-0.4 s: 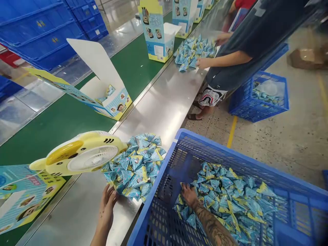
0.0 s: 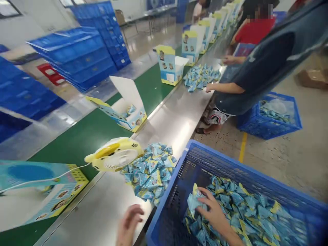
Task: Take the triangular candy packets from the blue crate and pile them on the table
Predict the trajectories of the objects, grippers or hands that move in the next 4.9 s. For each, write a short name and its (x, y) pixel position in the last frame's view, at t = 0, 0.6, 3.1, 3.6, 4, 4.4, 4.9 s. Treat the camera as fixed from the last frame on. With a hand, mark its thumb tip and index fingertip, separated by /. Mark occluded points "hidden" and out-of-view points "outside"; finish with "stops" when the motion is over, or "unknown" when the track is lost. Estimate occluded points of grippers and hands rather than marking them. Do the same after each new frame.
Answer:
bunch of triangular candy packets: (196, 201) outside hidden hidden hidden hidden hidden
blue triangular candy packet: hidden hidden (192, 226) (169, 245) outside (81, 235) hidden
left hand: (139, 216)/(139, 209) outside (137, 213)/(139, 208) unknown
right hand: (195, 206)/(193, 202) outside (196, 228)/(194, 225) unknown

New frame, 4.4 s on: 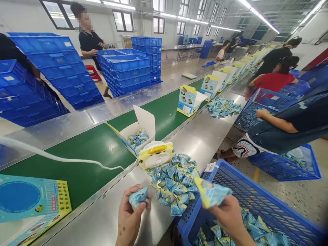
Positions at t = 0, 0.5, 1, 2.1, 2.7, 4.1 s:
blue triangular candy packet: hidden hidden hidden (117, 243) (157, 185) hidden
blue triangular candy packet: hidden hidden hidden (246, 217) (224, 174) hidden
left hand: (149, 204)/(143, 194) (168, 184)/(165, 177) (194, 215)/(189, 218) (139, 232)/(138, 220) (166, 183)/(165, 177) (234, 232)/(216, 209)
right hand: (200, 200)/(202, 200) (211, 188)/(210, 186) (211, 223)/(209, 223) (228, 220)/(229, 205) (215, 172)/(215, 166) (232, 220)/(225, 211)

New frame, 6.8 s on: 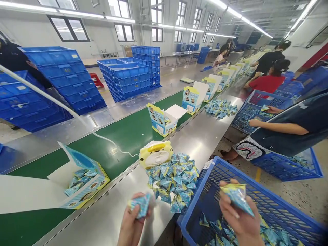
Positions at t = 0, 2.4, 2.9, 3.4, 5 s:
blue triangular candy packet: hidden (154, 217) (105, 239) hidden hidden
left hand: (147, 205)/(149, 199) (148, 215)/(155, 208) (87, 231)/(92, 236) (161, 175)/(155, 172) (182, 203)/(179, 195)
right hand: (234, 194)/(220, 185) (252, 244)/(239, 227) unknown

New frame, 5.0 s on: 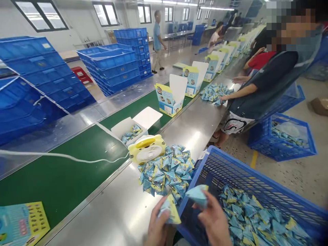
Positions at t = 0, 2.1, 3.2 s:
blue triangular candy packet: hidden (214, 213) (150, 207)
left hand: (166, 208)/(165, 196) (159, 208)/(156, 212) (145, 202)/(145, 197)
right hand: (202, 213)/(203, 193) (214, 211)/(216, 213) (218, 191)/(218, 187)

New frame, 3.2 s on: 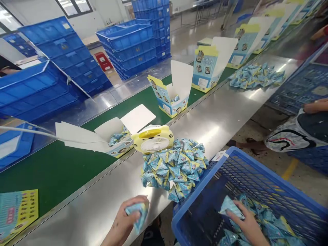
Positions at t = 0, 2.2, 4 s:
right hand: (232, 208)/(233, 202) outside/(212, 232) (212, 228)/(211, 218)

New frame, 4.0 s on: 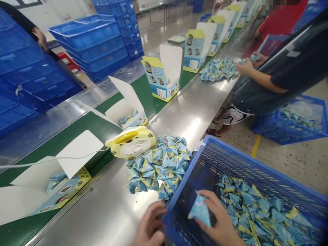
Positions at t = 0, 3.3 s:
left hand: (157, 229)/(158, 209) outside
right hand: (193, 217)/(191, 207) outside

